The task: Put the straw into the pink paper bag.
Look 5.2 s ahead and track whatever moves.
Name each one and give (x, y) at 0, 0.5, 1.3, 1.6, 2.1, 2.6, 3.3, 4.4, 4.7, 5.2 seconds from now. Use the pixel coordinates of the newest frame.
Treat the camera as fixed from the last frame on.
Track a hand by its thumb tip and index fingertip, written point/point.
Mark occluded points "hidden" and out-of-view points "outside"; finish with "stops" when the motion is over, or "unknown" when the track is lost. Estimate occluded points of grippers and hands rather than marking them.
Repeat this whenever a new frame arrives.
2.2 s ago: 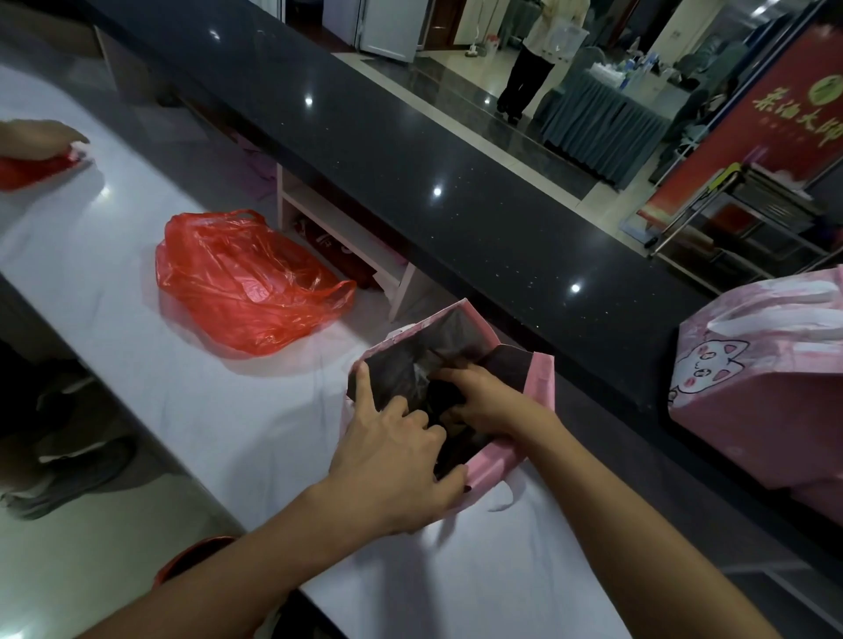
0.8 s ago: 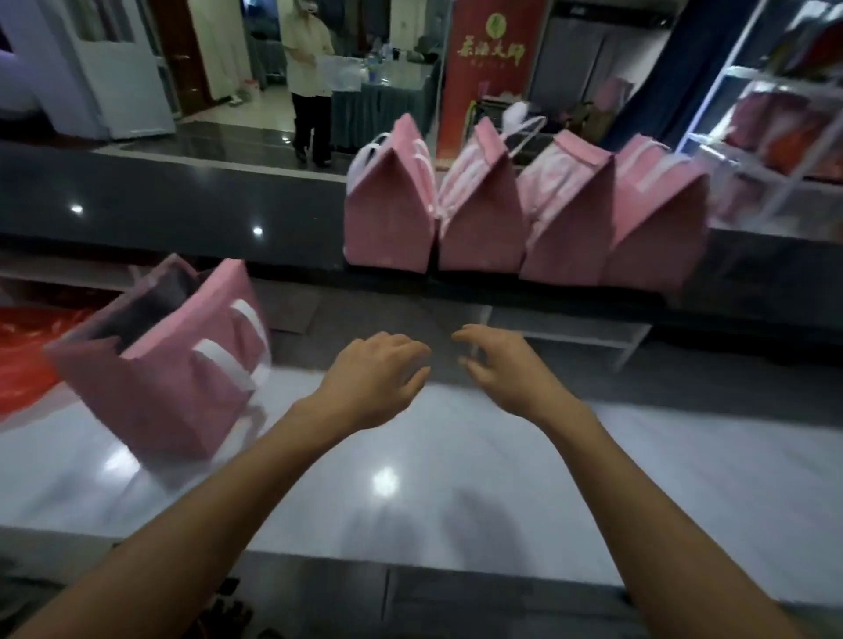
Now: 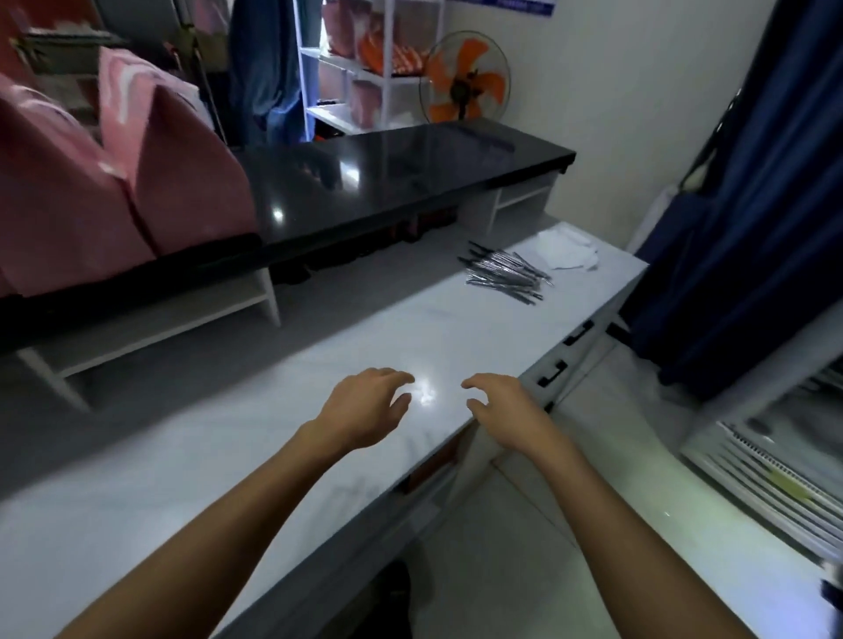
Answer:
black wrapped straws: hidden hidden (490, 283) (490, 285) (481, 277) (411, 303) (144, 614) outside outside hidden
left hand: (410, 391)/(414, 374) (465, 325)/(467, 318) (489, 296)/(485, 296) (491, 295)/(486, 295) (488, 304)/(482, 305) (434, 335)/(423, 331) outside outside unknown
right hand: (471, 400)/(464, 384) (510, 322)/(505, 313) (505, 285)/(505, 282) (509, 287)/(504, 287) (495, 278)/(494, 280) (428, 303)/(426, 303) (195, 569)/(185, 579) outside outside outside

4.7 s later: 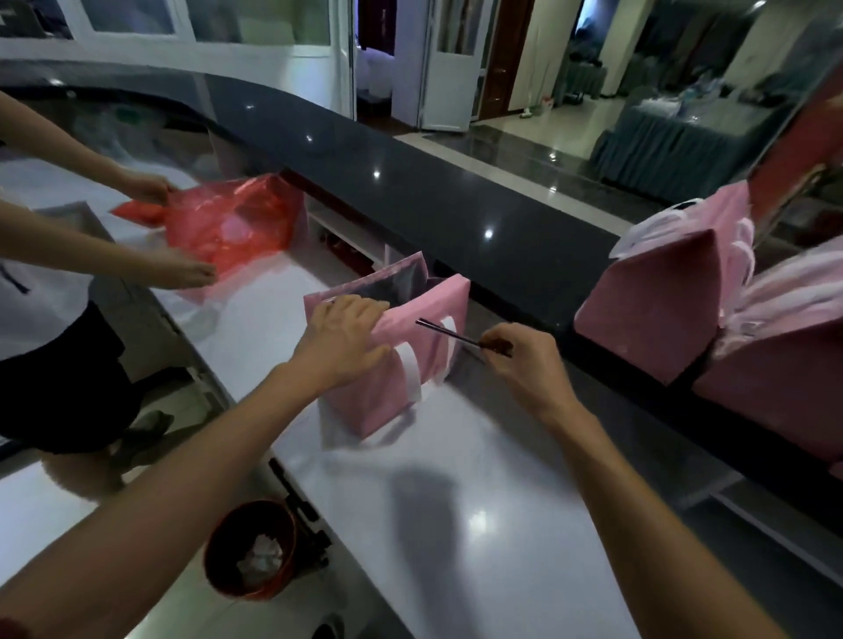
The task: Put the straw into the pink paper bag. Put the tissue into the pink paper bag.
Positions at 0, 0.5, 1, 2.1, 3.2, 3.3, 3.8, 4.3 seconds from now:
pink paper bag with cat print: (389, 345) (386, 348) (386, 364) (367, 356) hidden hidden hidden hidden
black wrapped straws: (457, 336) (401, 294) (373, 342) hidden hidden hidden hidden hidden
left hand: (389, 346)/(386, 310) (362, 363)/(378, 355) (337, 374)/(358, 364) (485, 418)/(503, 391) unknown
right hand: (482, 356)/(477, 347) (439, 289)/(428, 289) (390, 332)/(381, 331) (548, 417)/(546, 414) unknown

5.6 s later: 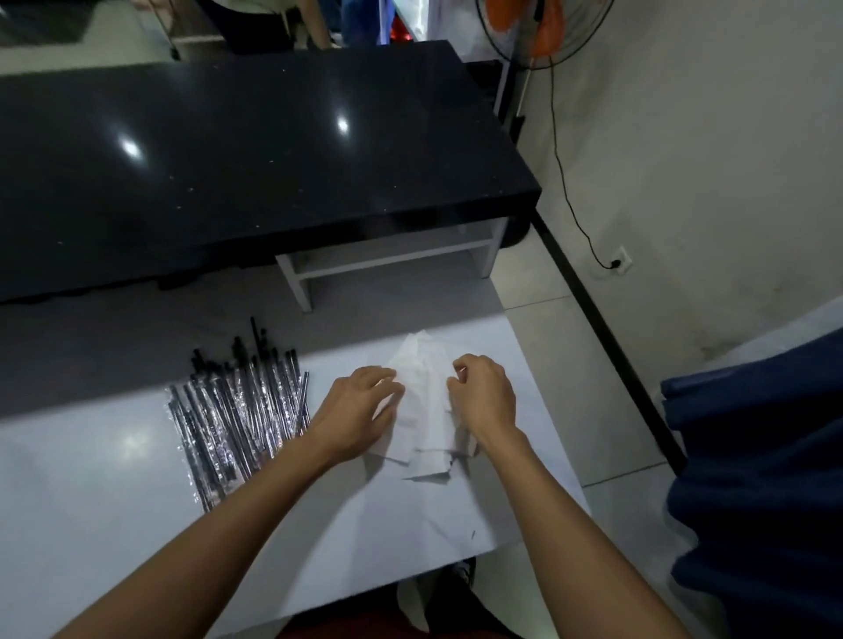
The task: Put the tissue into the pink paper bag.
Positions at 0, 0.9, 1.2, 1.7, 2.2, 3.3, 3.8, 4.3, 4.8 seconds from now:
white tissues: (419, 398) (354, 413) (331, 451) (338, 453) (342, 445) (367, 416) (332, 440) (221, 518) outside
left hand: (394, 402)/(399, 390) (340, 411)/(347, 408) (319, 447)/(324, 442) (327, 449)/(331, 448) (327, 448)/(332, 444) (332, 427)/(338, 428) (311, 442)/(305, 436) (182, 551)/(188, 539) outside
right hand: (457, 377)/(458, 379) (395, 389)/(391, 376) (406, 392)/(410, 377) (410, 364)/(406, 366) (419, 343)/(411, 344) (428, 381)/(421, 369) (369, 418)/(352, 389) (259, 489)/(244, 498) outside

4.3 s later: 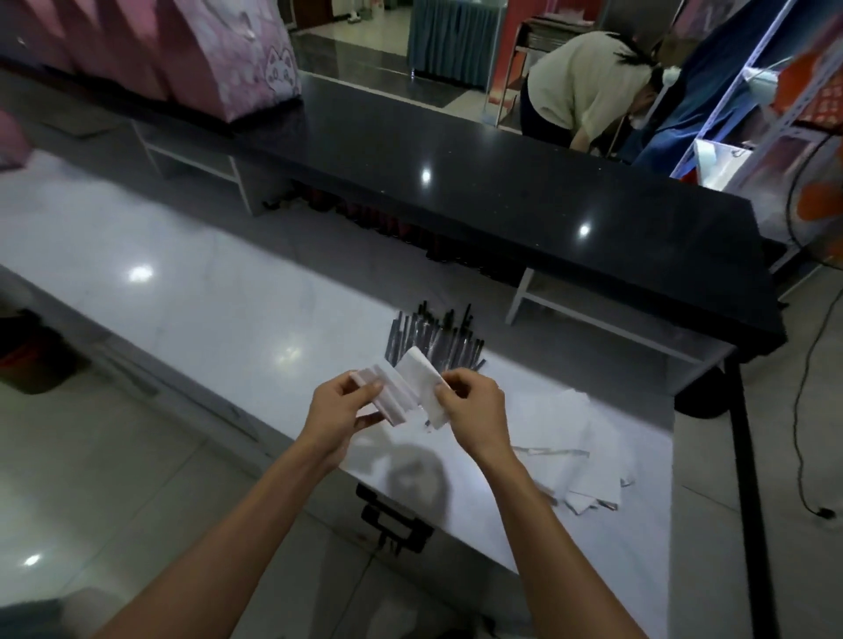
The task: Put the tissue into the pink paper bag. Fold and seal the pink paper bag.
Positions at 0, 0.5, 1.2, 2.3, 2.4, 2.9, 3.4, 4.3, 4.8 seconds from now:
pink paper bag with cat print: (11, 140) (11, 140) (11, 140) (11, 140) (11, 140) (11, 140) outside (18, 160) (23, 167)
white tissues: (406, 389) (214, 399) outside outside outside outside outside outside hidden
left hand: (381, 387)/(384, 385) (211, 399)/(210, 392) (2, 347)/(14, 350) outside outside outside outside outside outside
right hand: (441, 387)/(431, 385) (231, 397)/(218, 396) outside outside outside outside outside outside outside

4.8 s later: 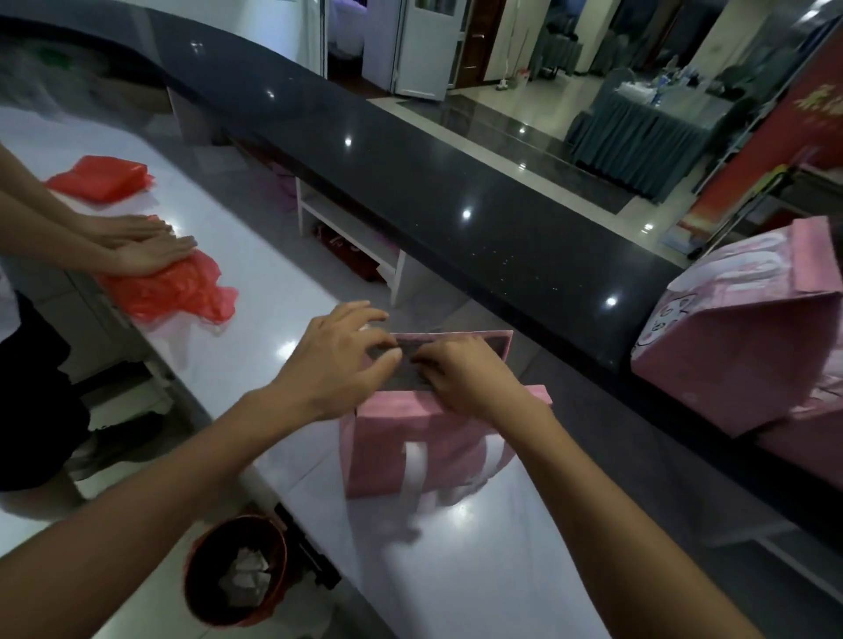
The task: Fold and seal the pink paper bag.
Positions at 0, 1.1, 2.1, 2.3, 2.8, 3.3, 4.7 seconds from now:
pink paper bag with cat print: (435, 424) (500, 502) (538, 560) (537, 563) (529, 555) (525, 536) (537, 539)
left hand: (397, 351)/(395, 346) (472, 479)/(477, 453) (501, 573)/(493, 493) (511, 573)/(510, 507) (511, 546)/(518, 540) (513, 503)/(486, 452) (533, 486)/(548, 446)
right hand: (418, 363)/(414, 365) (559, 557)/(544, 506) outside/(717, 624) outside/(707, 618) (670, 593)/(690, 562) (656, 539)/(692, 499) (649, 512)/(650, 477)

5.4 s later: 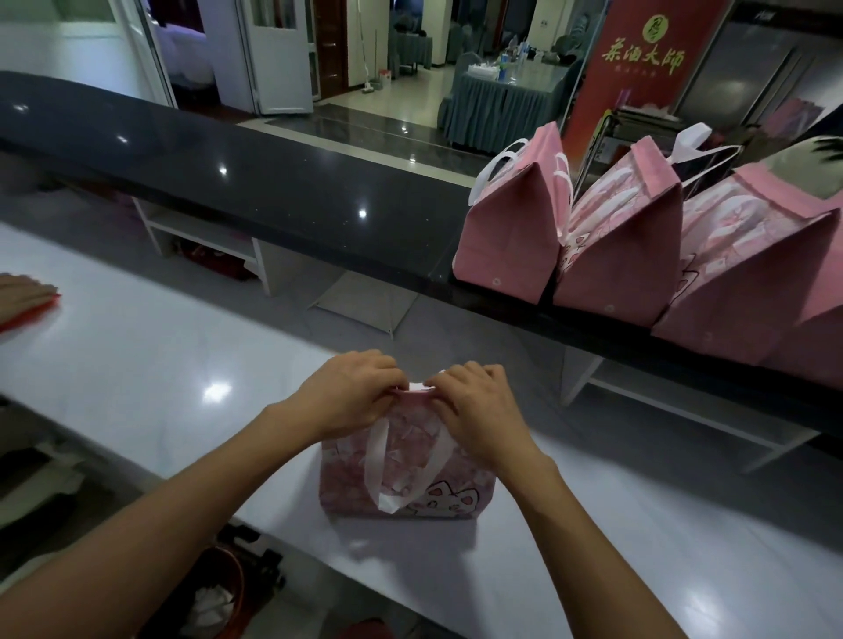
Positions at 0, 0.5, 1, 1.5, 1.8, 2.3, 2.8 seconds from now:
pink paper bag with cat print: (408, 451) (414, 473) (419, 472) (406, 433) (399, 429) (387, 415) (309, 258)
left hand: (403, 395)/(407, 386) (398, 404)/(393, 404) (368, 392)/(371, 388) (371, 453)/(361, 419) (390, 517)/(350, 452) (367, 492)/(339, 439) (285, 336)/(250, 272)
right hand: (429, 399)/(427, 387) (455, 416)/(463, 418) (495, 438)/(497, 435) (433, 465)/(426, 438) (438, 511)/(454, 459) (406, 501)/(426, 441) (347, 349)/(368, 275)

